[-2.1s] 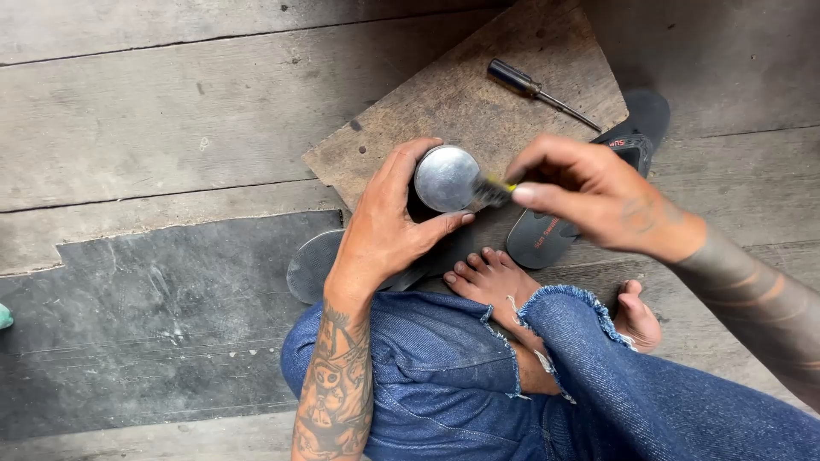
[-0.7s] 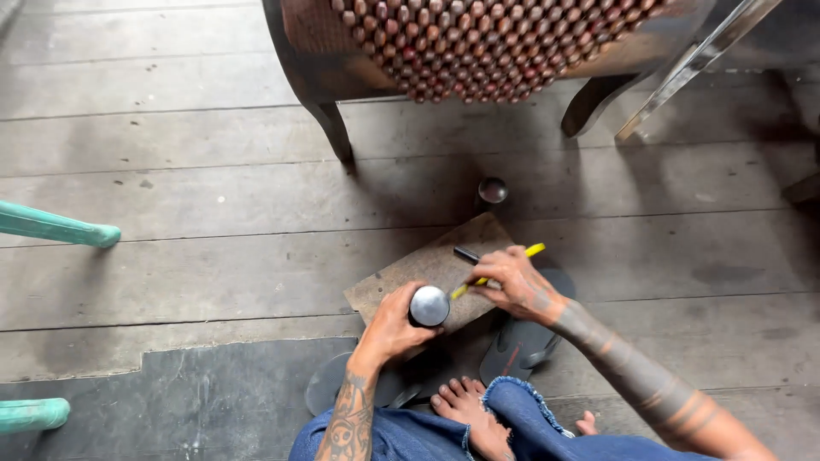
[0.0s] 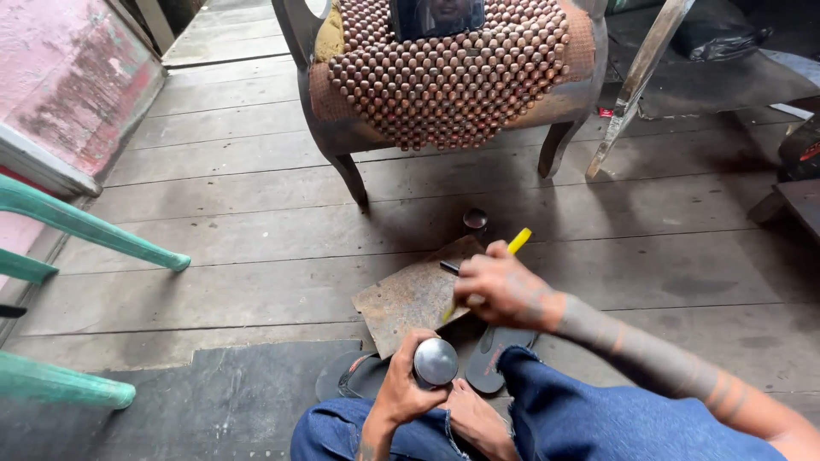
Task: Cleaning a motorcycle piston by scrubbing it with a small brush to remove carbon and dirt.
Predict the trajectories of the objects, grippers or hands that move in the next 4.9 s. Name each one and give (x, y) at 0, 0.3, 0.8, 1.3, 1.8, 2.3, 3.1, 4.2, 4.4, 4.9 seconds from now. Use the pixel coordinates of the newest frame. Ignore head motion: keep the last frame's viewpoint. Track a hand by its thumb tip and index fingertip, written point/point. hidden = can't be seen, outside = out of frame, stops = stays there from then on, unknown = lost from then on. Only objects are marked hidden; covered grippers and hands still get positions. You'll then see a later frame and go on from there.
silver metal piston: (436, 362) (455, 365) (480, 361) (506, 350) (528, 341) (535, 315) (528, 306) stops
small yellow-handled brush: (487, 275) (478, 278) (529, 299) (554, 295) (579, 298) (630, 263) (618, 283) (666, 255) (646, 283) (650, 265)
left hand: (447, 386)/(438, 343) (462, 394)/(462, 335) (490, 395)/(494, 334) (514, 385)/(520, 320) (543, 373)/(542, 303) (544, 349)/(545, 283) (554, 333)/(542, 273) (559, 344)/(551, 278) (559, 347)/(551, 280) (558, 346)/(555, 286)
right hand: (479, 302)/(464, 306) (474, 318)/(465, 314) (511, 354)/(509, 344) (530, 345)/(524, 341) (545, 349)/(544, 344) (575, 299)/(569, 294) (574, 335)/(566, 330) (584, 296)/(589, 287) (580, 326)/(587, 315) (588, 309)/(603, 299)

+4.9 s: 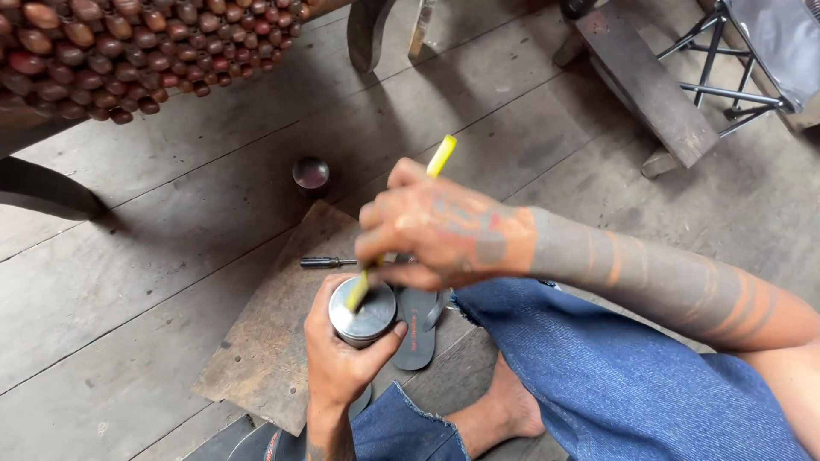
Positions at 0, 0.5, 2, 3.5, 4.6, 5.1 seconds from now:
silver metal piston: (363, 311) (364, 312) (376, 318) (376, 312) (388, 318) (391, 316)
small yellow-handled brush: (400, 224) (407, 225) (416, 232) (415, 248) (421, 215) (419, 223)
right hand: (378, 282)/(382, 268) (383, 285)/(390, 267) (399, 299)/(398, 282) (402, 308)/(395, 299) (394, 270)/(396, 267) (394, 279)/(390, 273)

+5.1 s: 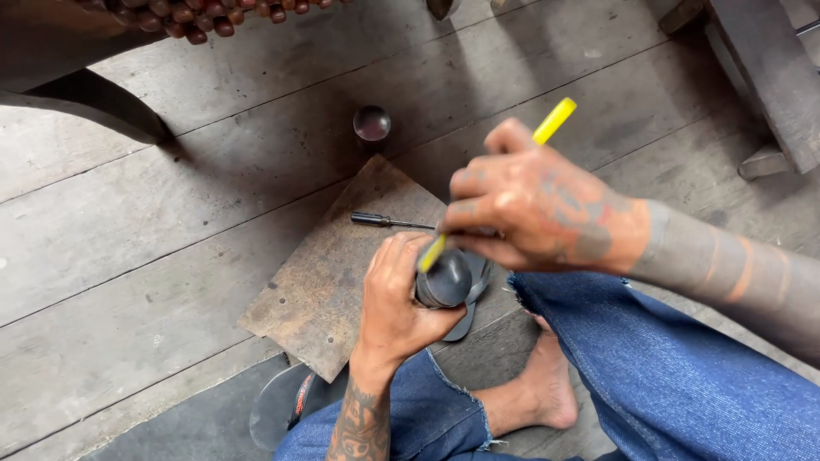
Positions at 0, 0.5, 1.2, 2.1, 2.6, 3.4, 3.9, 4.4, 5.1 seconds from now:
silver metal piston: (443, 278) (442, 272) (430, 265) (422, 260) (422, 267) (430, 271) (421, 275) (421, 273) (437, 270)
small yellow-handled brush: (496, 184) (496, 189) (491, 222) (510, 230) (530, 200) (517, 148) (497, 188) (495, 214) (514, 174)
left hand: (462, 299)/(442, 240) (464, 298)/(442, 239) (469, 302)/(442, 239) (402, 288)/(413, 206) (396, 281)/(419, 209) (404, 269)/(434, 217) (392, 277)/(430, 220) (390, 274)/(430, 216) (411, 290)/(436, 217)
right hand: (458, 240)/(455, 233) (459, 244)/(462, 235) (460, 279)/(454, 277) (481, 247)/(426, 212) (500, 241)/(442, 226) (514, 208)/(459, 229) (492, 253)/(457, 269) (493, 266)/(457, 284) (492, 240)/(465, 247)

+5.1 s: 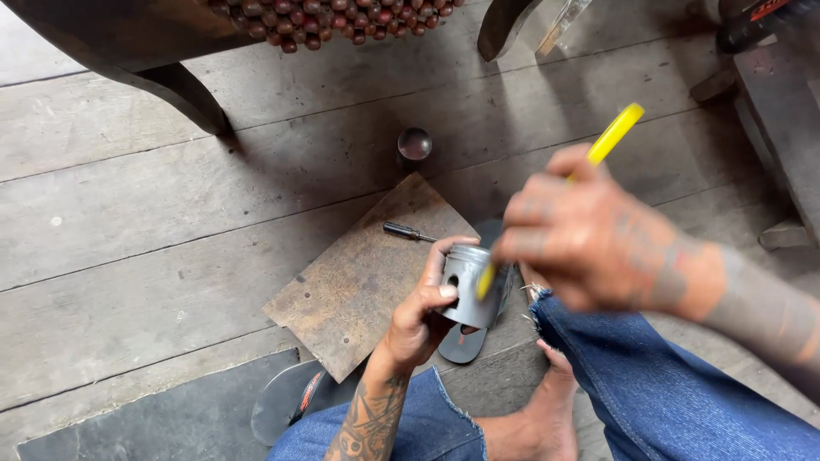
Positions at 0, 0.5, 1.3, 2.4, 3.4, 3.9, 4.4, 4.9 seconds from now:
silver metal piston: (470, 286) (484, 292) (485, 290) (489, 292) (491, 300) (475, 296) stops
small yellow-handled brush: (557, 202) (562, 191) (556, 184) (571, 186) (563, 212) (542, 253) (548, 247) (576, 209)
left hand: (446, 299)/(473, 238) (453, 304)/(481, 243) (456, 294)/(483, 242) (465, 299)/(487, 243) (459, 304)/(494, 251) (447, 299)/(488, 249) (448, 299)/(491, 249) (442, 292)/(484, 247)
right hand: (529, 260)/(505, 263) (518, 252)/(507, 256) (524, 250)/(505, 252) (521, 245)/(511, 250) (546, 268)/(518, 278) (530, 308)/(505, 324) (531, 318)/(503, 315) (535, 268)/(514, 269)

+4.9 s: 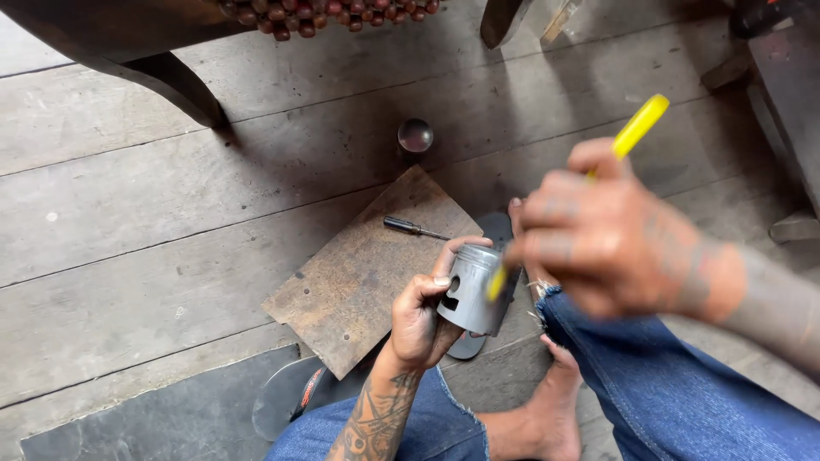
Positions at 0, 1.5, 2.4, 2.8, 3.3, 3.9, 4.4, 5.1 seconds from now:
silver metal piston: (477, 289) (469, 284) (462, 284) (442, 282) (452, 277) (463, 283) (460, 280) (470, 278)
small yellow-handled brush: (577, 199) (559, 204) (554, 222) (558, 230) (530, 250) (557, 209) (540, 241) (559, 213)
left hand: (439, 285)/(483, 239) (437, 281)/(475, 234) (426, 276)/(468, 235) (406, 262)/(458, 233) (423, 262)/(464, 230) (443, 270)/(472, 235) (441, 268)/(468, 232) (443, 256)/(472, 234)
right hand: (534, 260)/(512, 262) (532, 264)/(501, 262) (540, 281)/(499, 282) (532, 295)/(493, 291) (519, 318)/(479, 315) (522, 265)/(494, 261) (520, 298)/(485, 293) (526, 268)/(490, 262)

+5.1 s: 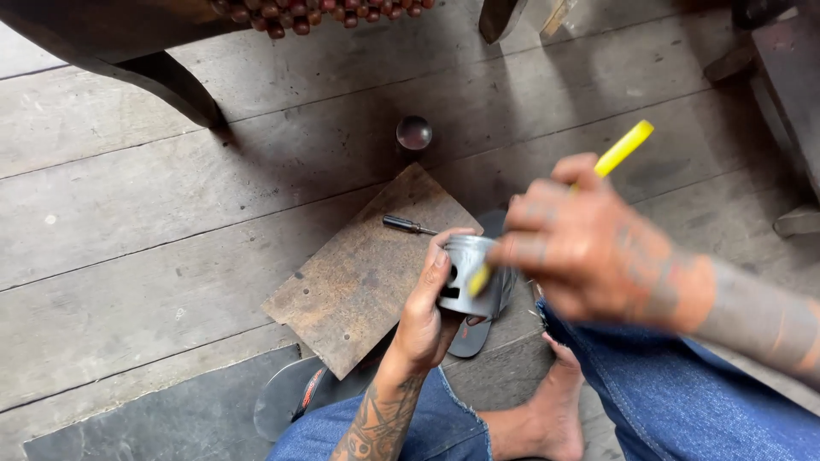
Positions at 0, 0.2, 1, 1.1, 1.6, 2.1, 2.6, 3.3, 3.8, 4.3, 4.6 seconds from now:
silver metal piston: (470, 275) (476, 278) (462, 279) (462, 277) (473, 278) (466, 279) (460, 278) (466, 274) (462, 271) (457, 274) (452, 277)
small yellow-handled brush: (560, 209) (558, 189) (551, 211) (558, 203) (549, 193) (550, 197) (544, 217) (543, 240) (543, 235) (540, 234) (529, 250)
left hand: (443, 253)/(472, 230) (451, 263)/(473, 232) (436, 264)/(476, 236) (442, 267)/(472, 234) (448, 263)/(474, 235) (438, 263)/(476, 233) (436, 264)/(482, 256) (442, 261)/(482, 239) (436, 259)/(474, 227) (426, 260)/(470, 227) (420, 262)/(471, 227)
right hand: (526, 265)/(490, 260) (521, 237)/(496, 240) (520, 263)/(488, 267) (530, 259)/(495, 256) (520, 249)/(490, 249) (521, 252)/(488, 251) (533, 275)/(490, 273) (524, 298)/(488, 296) (523, 288)/(486, 286) (518, 285)/(486, 284) (514, 307)/(478, 304)

